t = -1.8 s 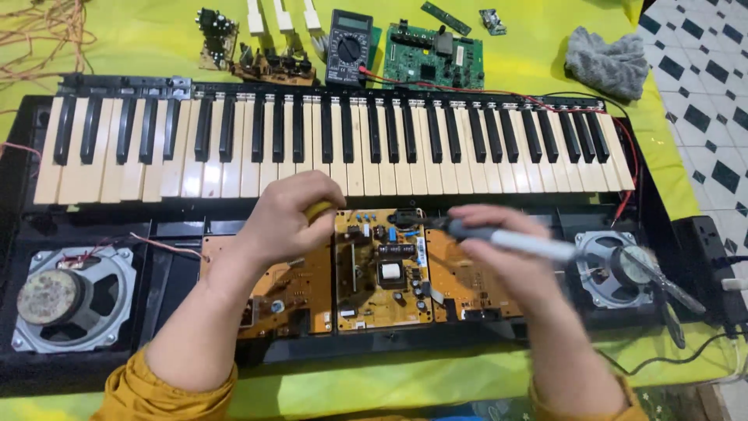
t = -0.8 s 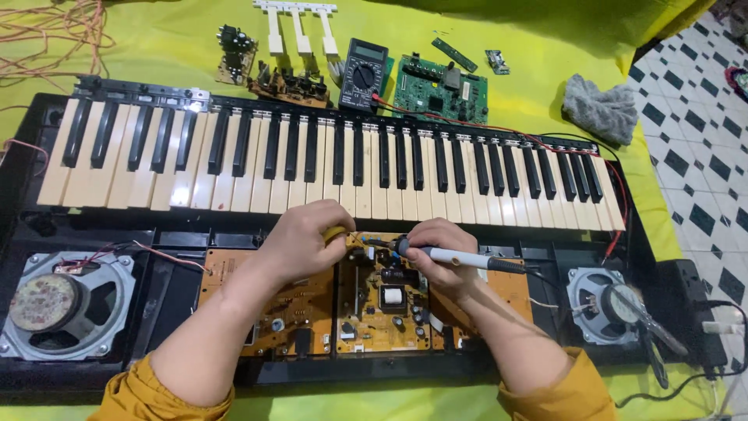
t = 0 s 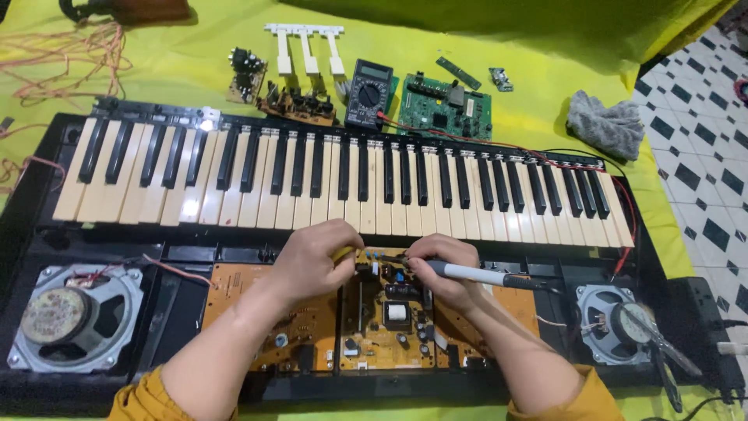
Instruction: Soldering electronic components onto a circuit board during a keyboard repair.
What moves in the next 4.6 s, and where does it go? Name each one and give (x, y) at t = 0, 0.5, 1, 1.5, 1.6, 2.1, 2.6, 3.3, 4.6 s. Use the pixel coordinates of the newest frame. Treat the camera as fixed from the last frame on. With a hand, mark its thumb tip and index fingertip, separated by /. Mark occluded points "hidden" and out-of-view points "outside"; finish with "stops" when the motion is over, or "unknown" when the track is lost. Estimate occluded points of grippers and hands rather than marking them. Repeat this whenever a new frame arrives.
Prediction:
white and grey soldering iron: (467, 272) (477, 271) (491, 271) (474, 250) (474, 250) (463, 305) (464, 304) (476, 258) (469, 302)
left hand: (350, 254)/(360, 252) (358, 261)/(369, 260) (341, 253)/(354, 254) (351, 255)/(360, 253) (353, 257)/(361, 254) (366, 292)/(364, 295) (348, 275)/(353, 280) (352, 274)/(360, 276) (354, 285)/(364, 286)
right hand: (410, 257)/(408, 263) (418, 251)/(418, 263) (424, 254)/(425, 265) (416, 244)/(415, 250) (416, 243)/(415, 249) (404, 284)/(401, 293) (407, 282)/(401, 293) (414, 256)/(413, 255) (404, 288)/(402, 298)

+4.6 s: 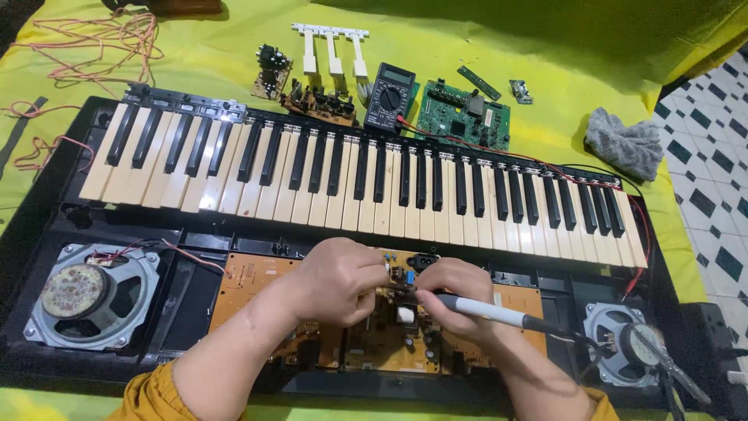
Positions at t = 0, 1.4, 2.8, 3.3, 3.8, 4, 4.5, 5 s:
left hand: (366, 284)/(377, 285) (361, 270)/(367, 270) (366, 277)/(370, 277) (364, 277)/(370, 279) (365, 276)/(373, 276) stops

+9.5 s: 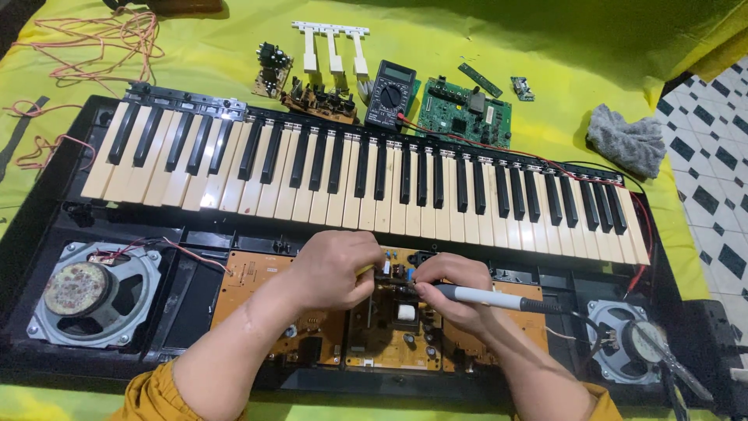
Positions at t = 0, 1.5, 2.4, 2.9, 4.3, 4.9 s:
white and grey soldering iron: (482, 297) (483, 298) (483, 294) (483, 292) (471, 283) (469, 283)
yellow solder wire spool: (365, 268) (360, 258) (358, 257) (358, 257) (355, 245) (355, 246)
left hand: (368, 269)/(374, 270) (360, 266)/(367, 262) (358, 266)/(363, 263) (362, 267)/(365, 260) (359, 248)/(364, 246) (356, 249)/(363, 246)
right hand: (418, 281)/(412, 289) (419, 282)/(412, 288) (418, 279)/(414, 286) (421, 275)/(414, 285) (412, 265)/(412, 265) (410, 264)/(409, 264)

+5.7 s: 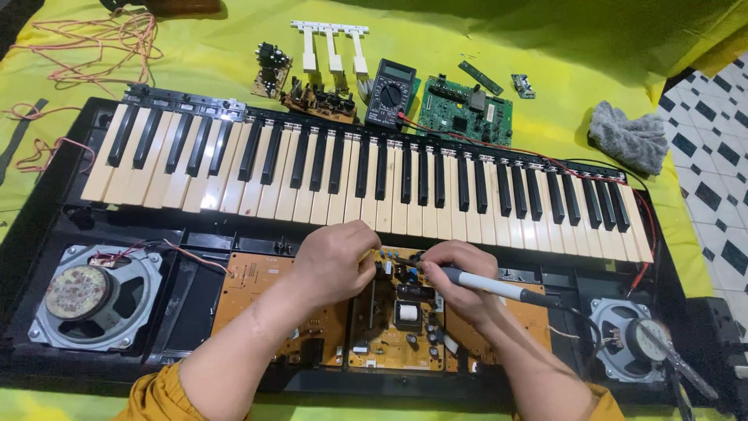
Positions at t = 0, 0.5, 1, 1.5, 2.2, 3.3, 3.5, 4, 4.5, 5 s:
white and grey soldering iron: (483, 283) (482, 282) (488, 280) (486, 275) (486, 273) (508, 284) (521, 275) (525, 265) (491, 262) (488, 260)
yellow solder wire spool: (366, 254) (363, 251) (361, 249) (372, 257) (373, 258) (394, 270) (387, 262) (348, 234) (356, 248) (357, 247)
left hand: (366, 252)/(372, 251) (366, 249)/(370, 248) (363, 247)/(370, 245) (372, 251)/(377, 252) (372, 256)/(379, 255) (409, 265)/(419, 251) (401, 257)/(409, 242) (358, 241)/(369, 232) (363, 253)/(371, 245) (363, 252)/(372, 246)
right hand: (427, 258)/(421, 267) (426, 259)/(421, 266) (430, 255)/(426, 262) (429, 253)/(428, 261) (430, 255)/(427, 263) (433, 264)/(435, 267) (449, 255)/(451, 265) (463, 241)/(462, 256) (432, 245)/(434, 259) (429, 244)/(433, 259)

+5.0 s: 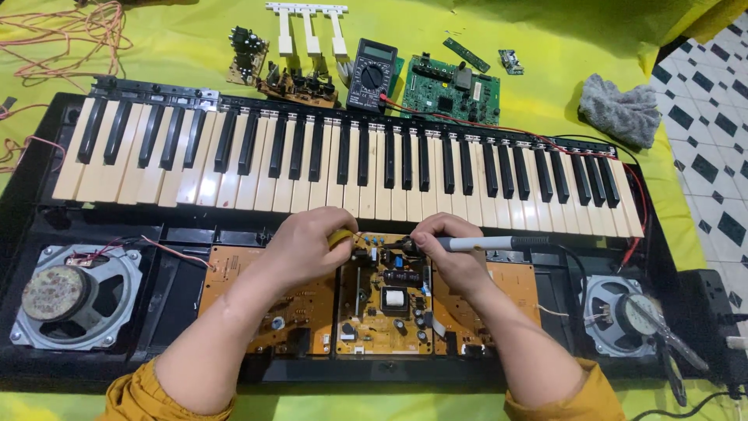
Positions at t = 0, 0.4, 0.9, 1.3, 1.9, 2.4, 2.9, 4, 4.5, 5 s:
white and grey soldering iron: (473, 243) (483, 294) (457, 306) (458, 302) (462, 286) (465, 286) (461, 287) stops
yellow solder wire spool: (340, 236) (350, 277) (351, 274) (352, 272) (353, 269) (354, 269) (355, 271) (353, 274) (358, 287) (357, 255)
left hand: (347, 241)/(355, 234) (355, 275)/(363, 276) (365, 281)/(367, 280) (364, 277)/(366, 279) (359, 271)/(361, 266) (357, 270)/(363, 267) (358, 273)/(363, 272) (354, 273)/(361, 270) (353, 286)/(361, 282) (351, 261)/(369, 255)
right hand: (413, 230)/(419, 244) (416, 273)/(422, 287) (396, 281)/(405, 288) (398, 279)/(407, 287) (401, 268)/(408, 286) (402, 268)/(410, 286) (400, 273)/(409, 291) (392, 277)/(400, 291) stops

